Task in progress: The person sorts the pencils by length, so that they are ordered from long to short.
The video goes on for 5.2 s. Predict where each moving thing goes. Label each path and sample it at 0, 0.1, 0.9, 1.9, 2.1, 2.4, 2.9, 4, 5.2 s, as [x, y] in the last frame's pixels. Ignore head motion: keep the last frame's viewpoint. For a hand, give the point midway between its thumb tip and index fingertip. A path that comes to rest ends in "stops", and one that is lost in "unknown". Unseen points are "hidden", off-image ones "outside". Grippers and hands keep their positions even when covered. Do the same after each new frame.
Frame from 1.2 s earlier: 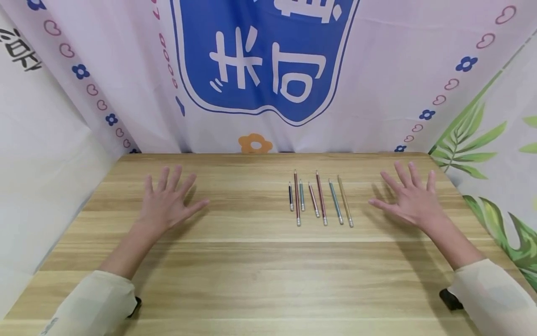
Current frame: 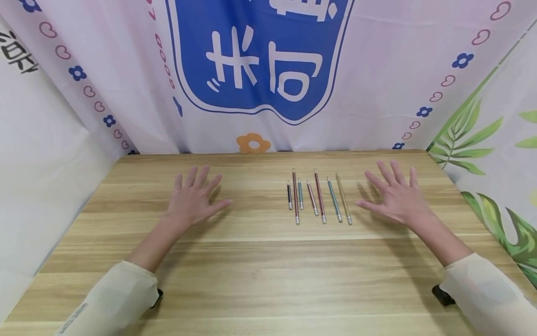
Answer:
right hand: [355, 186] [353, 187] [345, 187] [339, 188] [338, 189] [337, 188] [333, 190] stops

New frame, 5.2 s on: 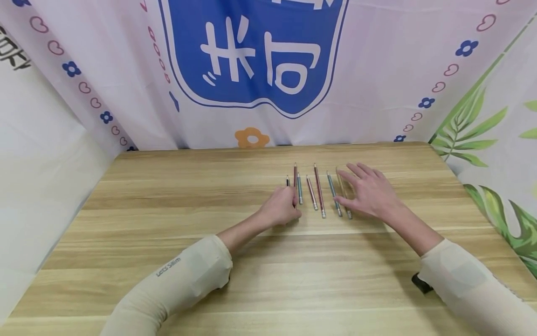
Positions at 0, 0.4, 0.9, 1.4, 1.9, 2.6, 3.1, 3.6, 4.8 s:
long red striped pencil: [295, 189] [295, 189] [293, 189] [295, 188] [293, 187] [285, 181] [280, 178] [274, 178] [257, 178]
left hand: [290, 212] [291, 211] [290, 213] [290, 213] [289, 208] [283, 197] [275, 192] [268, 190] [252, 190]

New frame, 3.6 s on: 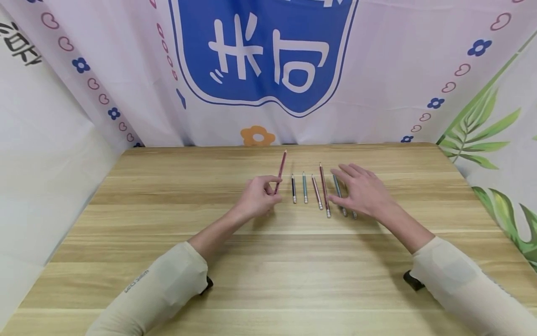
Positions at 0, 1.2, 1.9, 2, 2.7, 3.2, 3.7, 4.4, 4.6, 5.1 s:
long red striped pencil: [279, 176] [263, 177] [252, 177] [250, 177] [238, 179] [231, 179] stops
left hand: [274, 189] [258, 188] [247, 188] [245, 188] [232, 190] [225, 190] [225, 190] [221, 191] stops
right hand: [323, 183] [318, 181] stops

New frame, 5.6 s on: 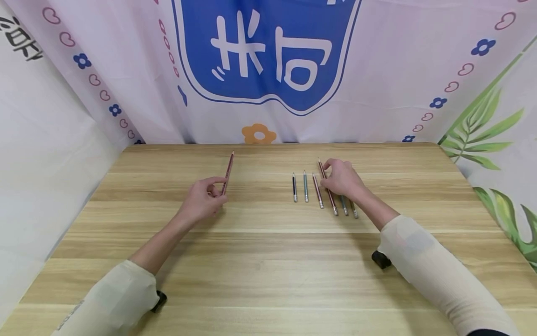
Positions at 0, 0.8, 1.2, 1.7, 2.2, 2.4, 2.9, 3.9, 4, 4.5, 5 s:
long red striped pencil: [227, 178] [215, 182] [211, 183] [207, 186] [203, 188] [201, 189] [199, 191] stops
long red striped pencil: [328, 188] [324, 186] [323, 185] [317, 186] [305, 186] [300, 186] [293, 188] [280, 188] [278, 188] [273, 187] [270, 188]
left hand: [219, 189] [208, 192] [205, 192] [200, 195] [196, 196] [195, 198] [191, 200] [187, 204] stops
right hand: [316, 176] [310, 174] [309, 173] [302, 174] [291, 175] [288, 175] [281, 176] [267, 177] [265, 177] [260, 176] [258, 177]

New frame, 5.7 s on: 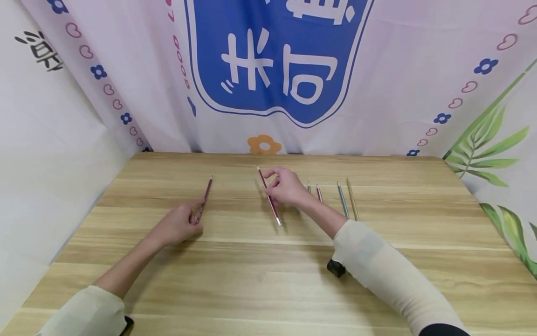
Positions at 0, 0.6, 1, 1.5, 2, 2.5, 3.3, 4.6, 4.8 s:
long red striped pencil: [269, 196] [266, 197] [262, 199] [257, 200] [252, 202] [245, 204] [239, 204] [233, 204] [231, 204]
left hand: [196, 213] [196, 214] [197, 211] [199, 204] [199, 199] stops
right hand: [257, 185] [254, 186] [249, 189] [246, 190] [240, 192] [233, 193] [228, 193] [223, 195] [221, 194]

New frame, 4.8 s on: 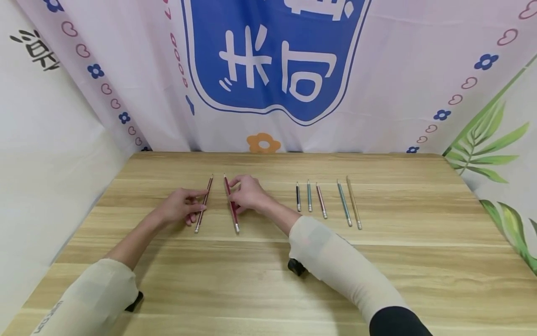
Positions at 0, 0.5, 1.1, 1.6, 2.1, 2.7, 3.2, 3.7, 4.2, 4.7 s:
long red striped pencil: [231, 203] [229, 203] [226, 202] [222, 201] [220, 202] stops

